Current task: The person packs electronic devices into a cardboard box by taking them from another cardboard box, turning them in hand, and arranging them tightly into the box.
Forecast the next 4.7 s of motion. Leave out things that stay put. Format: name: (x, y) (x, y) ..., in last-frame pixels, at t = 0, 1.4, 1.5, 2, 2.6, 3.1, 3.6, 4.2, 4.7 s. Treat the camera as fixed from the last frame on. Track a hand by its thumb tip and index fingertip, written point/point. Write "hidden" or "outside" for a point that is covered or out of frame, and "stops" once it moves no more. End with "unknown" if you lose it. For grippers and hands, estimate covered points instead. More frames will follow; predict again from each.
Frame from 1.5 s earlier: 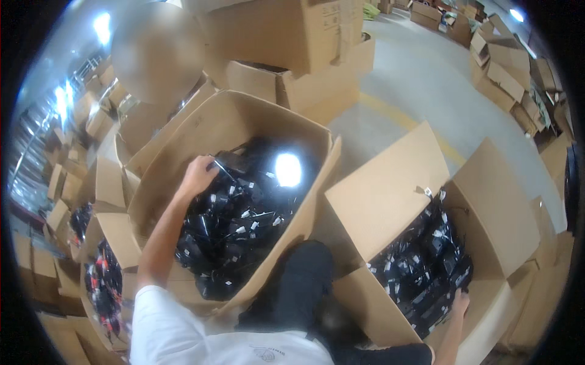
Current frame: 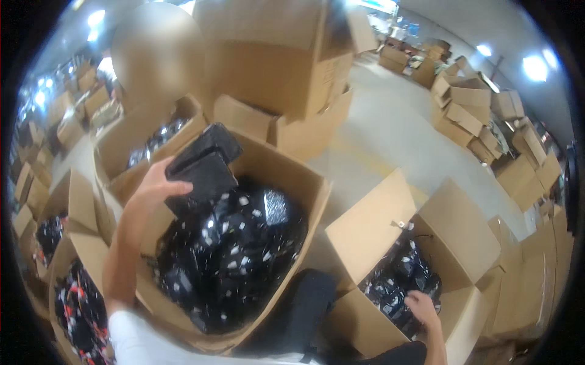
stack of black electronic devices: (203, 169) (431, 247) (434, 247) (427, 272) (422, 276) (420, 278) (432, 240) (418, 245) (413, 234)
left hand: (192, 190)/(192, 165) (415, 238)/(426, 241) (419, 244)/(427, 241) (417, 269)/(423, 258) (409, 252)/(415, 258) (411, 256)/(417, 258) (419, 233)/(419, 228) (410, 230)/(409, 227) (408, 216)/(405, 217)
right hand: (406, 301)/(409, 294) (412, 272)/(426, 262) (412, 271)/(426, 262) (453, 273)/(452, 268) (449, 272)/(458, 266) (448, 265)/(445, 268) (433, 271)/(426, 277) (374, 297)/(379, 293) (371, 288)/(379, 279)

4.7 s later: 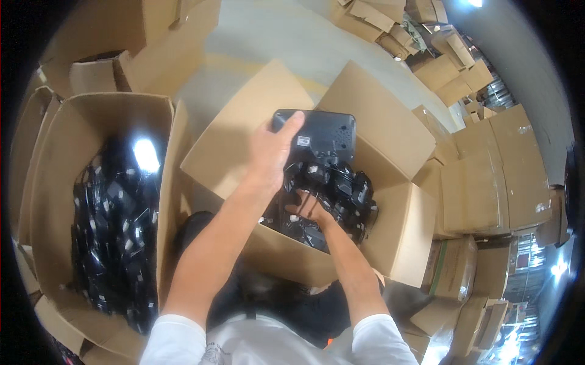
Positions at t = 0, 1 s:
stack of black electronic devices: (315, 137) (342, 172)
left hand: (300, 114)/(298, 116) (333, 144)/(328, 132)
right hand: (290, 207)/(297, 193) (376, 167)/(358, 166)

